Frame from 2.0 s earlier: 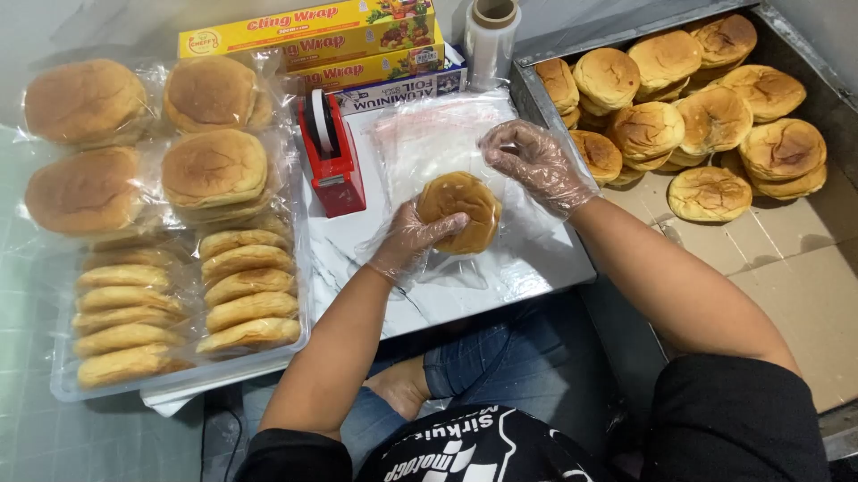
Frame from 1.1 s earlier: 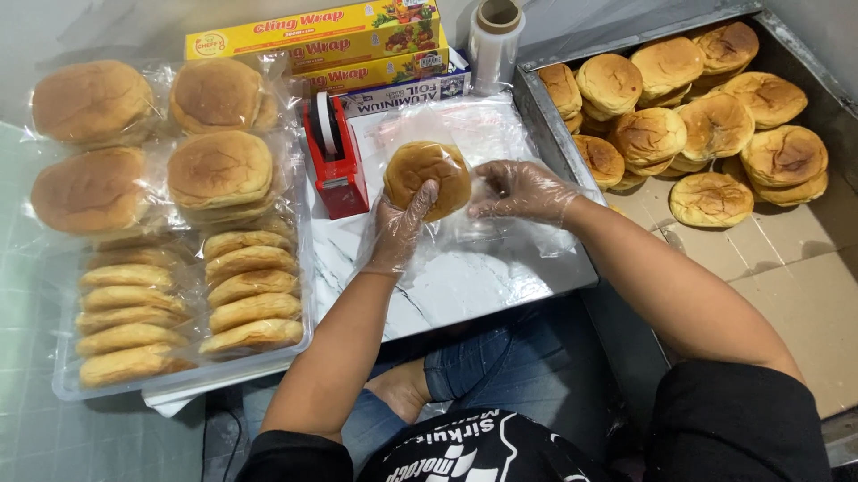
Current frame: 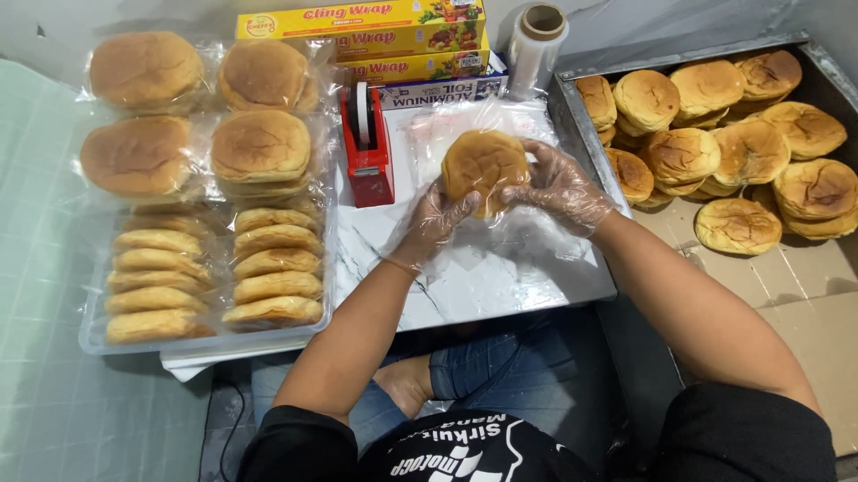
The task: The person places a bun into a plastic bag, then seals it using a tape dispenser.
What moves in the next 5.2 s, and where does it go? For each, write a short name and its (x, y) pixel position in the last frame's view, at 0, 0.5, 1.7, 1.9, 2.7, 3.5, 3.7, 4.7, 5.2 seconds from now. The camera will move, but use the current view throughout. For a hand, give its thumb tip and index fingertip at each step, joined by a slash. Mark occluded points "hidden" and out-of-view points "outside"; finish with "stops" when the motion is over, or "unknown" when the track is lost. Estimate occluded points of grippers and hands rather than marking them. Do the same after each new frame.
bun wrapped in clear plastic: (485, 171) (421, 163) (251, 68) (259, 72) stops
left hand: (486, 193)/(477, 167) (416, 155)/(414, 151) (279, 92)/(288, 77) (228, 78)/(226, 72) (229, 71)/(245, 42) (425, 334)/(431, 308) (460, 274)/(462, 257) (460, 216)/(458, 198) (453, 197)/(452, 197)
right hand: (501, 196)/(500, 145) (541, 143)/(514, 129) (522, 151)/(514, 125) (523, 152)/(514, 126) (518, 159)/(506, 139) (489, 223)/(482, 194) (496, 245)/(483, 206) (506, 219)/(491, 204) (513, 190)/(511, 182)

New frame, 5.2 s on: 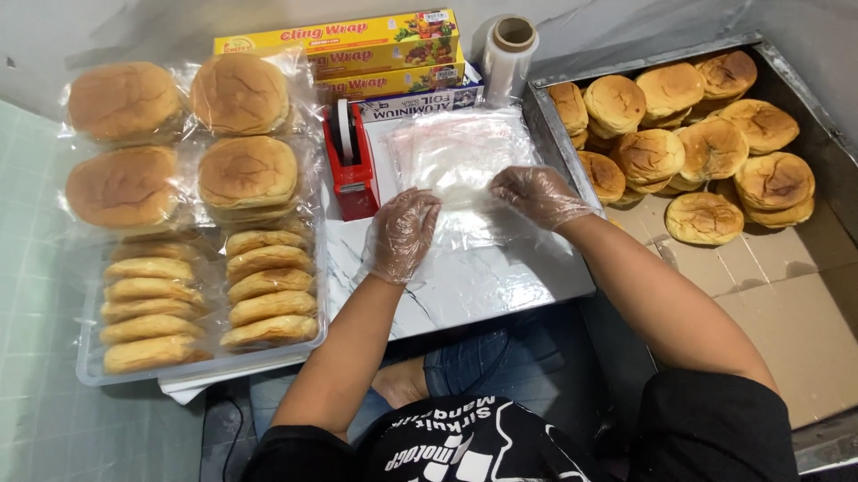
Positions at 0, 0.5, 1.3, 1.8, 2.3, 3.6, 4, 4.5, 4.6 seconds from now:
clear plastic bag: (463, 181) (471, 184) (472, 191) (475, 190) (476, 190) (481, 194) (482, 188) (490, 180) (490, 179)
left hand: (438, 205)/(437, 205) (423, 193)/(405, 178) (417, 196)/(425, 179) (425, 195)/(430, 177) (427, 196)/(431, 177) (462, 229)/(463, 197) (447, 224)/(453, 203) (462, 238)/(463, 228) (474, 246)/(473, 234)
right hand: (495, 194)/(492, 187) (527, 146)/(527, 143) (496, 168)/(512, 136) (494, 197)/(495, 169) (503, 185)/(509, 148) (502, 230)/(463, 170) (482, 222)/(449, 185) (453, 248)/(451, 195) (452, 256)/(457, 193)

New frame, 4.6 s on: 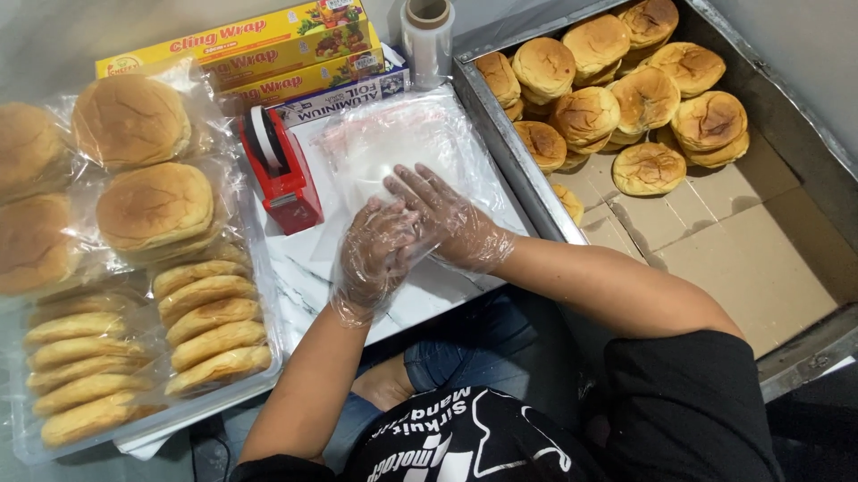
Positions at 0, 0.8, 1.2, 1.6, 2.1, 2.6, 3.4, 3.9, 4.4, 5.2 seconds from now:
left hand: (415, 247)/(412, 235) (407, 231)/(404, 224) (407, 229)/(404, 213) (428, 243)/(426, 234) (430, 235)/(428, 225) (430, 259)/(456, 229) (394, 219)/(399, 187) (424, 235)/(435, 204) (431, 241)/(443, 207) (427, 233)/(427, 192)
right hand: (392, 262)/(381, 198) (396, 270)/(359, 217) (404, 229)/(377, 201) (399, 261)/(368, 219) (397, 258)/(377, 195) (411, 240)/(382, 192) (405, 222)/(387, 201) (405, 249)/(385, 198) (404, 245)/(381, 199) (393, 240)/(380, 176)

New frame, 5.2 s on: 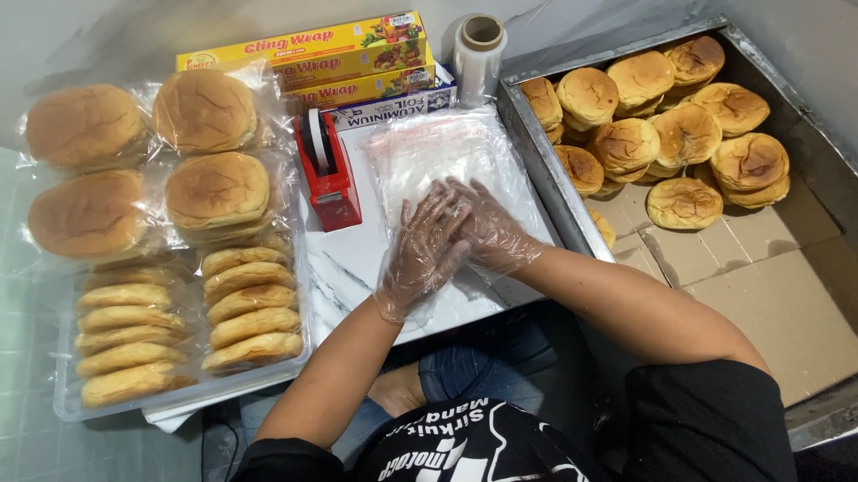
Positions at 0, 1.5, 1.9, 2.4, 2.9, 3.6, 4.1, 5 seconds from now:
round golden bun: (579, 170) (579, 170) (579, 170) (579, 170) (578, 155) (631, 111) (547, 180) (487, 281)
left hand: (466, 242)/(470, 202) (427, 218)/(435, 188) (426, 219)/(437, 186) (428, 217)/(435, 187) (429, 219)/(439, 187) (429, 218)/(434, 186) (429, 221)/(440, 189) (429, 220)/(442, 187)
right hand: (433, 245)/(427, 183) (642, 113)/(638, 102) (608, 196)/(616, 198) (574, 177)/(598, 199) (571, 165)/(590, 180) (657, 104)/(665, 88) (538, 155)/(507, 164) (477, 272)/(453, 256)

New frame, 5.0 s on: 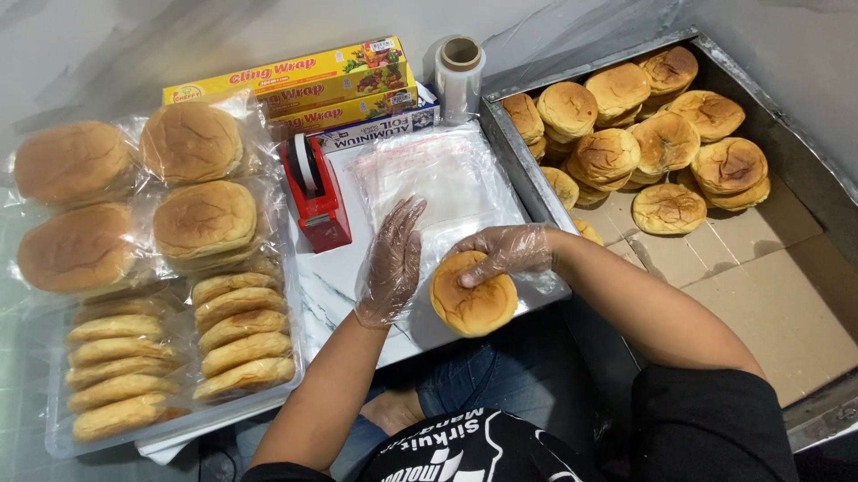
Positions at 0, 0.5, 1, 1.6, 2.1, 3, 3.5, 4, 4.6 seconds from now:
round golden bun: (473, 292) (457, 267) (450, 225) (432, 218) (428, 199) (427, 219) (435, 223) (425, 217) (420, 241)
clear plastic bag: (440, 205) (441, 205) (441, 203) (429, 202) (428, 195) (430, 220) (439, 225) (436, 220) (434, 243)
left hand: (414, 234)/(425, 201) (415, 234)/(425, 200) (408, 232)/(413, 197) (424, 243)/(421, 198) (450, 260)/(455, 213) (380, 250)/(342, 199) (414, 210)/(407, 206) (407, 218)/(402, 214) (438, 227)/(424, 216)
right hand: (464, 284)/(440, 269) (449, 252)/(430, 231) (455, 212)/(442, 196) (437, 225)/(432, 197) (448, 207)/(443, 186) (443, 219)/(433, 191) (442, 218)/(427, 185) (461, 234)/(437, 178) (460, 246)/(429, 199)

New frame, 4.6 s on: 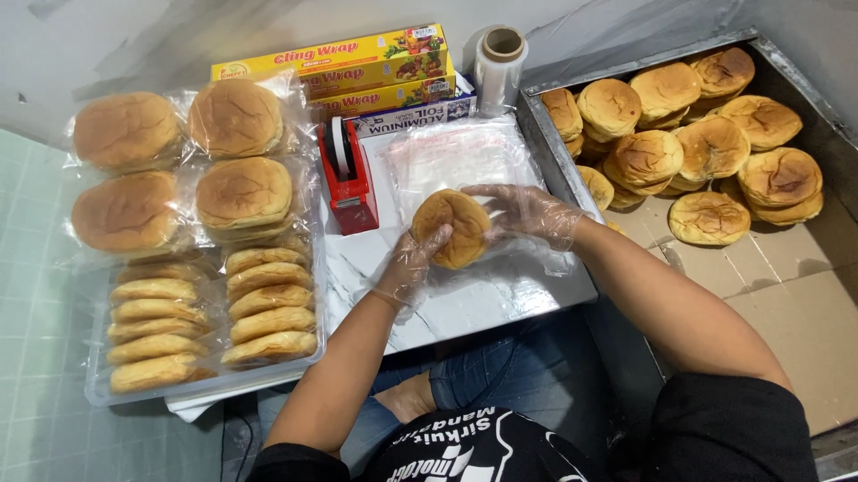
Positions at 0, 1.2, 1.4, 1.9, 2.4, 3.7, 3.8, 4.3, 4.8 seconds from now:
round golden bun: (450, 229) (452, 231) (477, 268) (483, 295) (472, 257) (441, 210) (453, 209) (473, 230) (452, 233)
clear plastic bag: (464, 233) (470, 237) (499, 274) (505, 304) (493, 266) (454, 199) (455, 192) (462, 206) (446, 204)
left hand: (470, 217)/(455, 205) (482, 212)/(462, 217) (490, 257)/(491, 257) (491, 301)/(501, 280) (484, 253)/(487, 237) (433, 203)/(425, 190) (429, 208)/(421, 184) (416, 203)/(431, 195) (393, 207)/(409, 203)
right hand: (490, 238)/(462, 189) (525, 152)/(526, 137) (541, 145)/(546, 133) (481, 242)/(476, 233) (497, 232)/(483, 206) (490, 182)/(496, 185) (500, 173)/(507, 174) (489, 174)/(494, 175) (510, 170)/(515, 170)

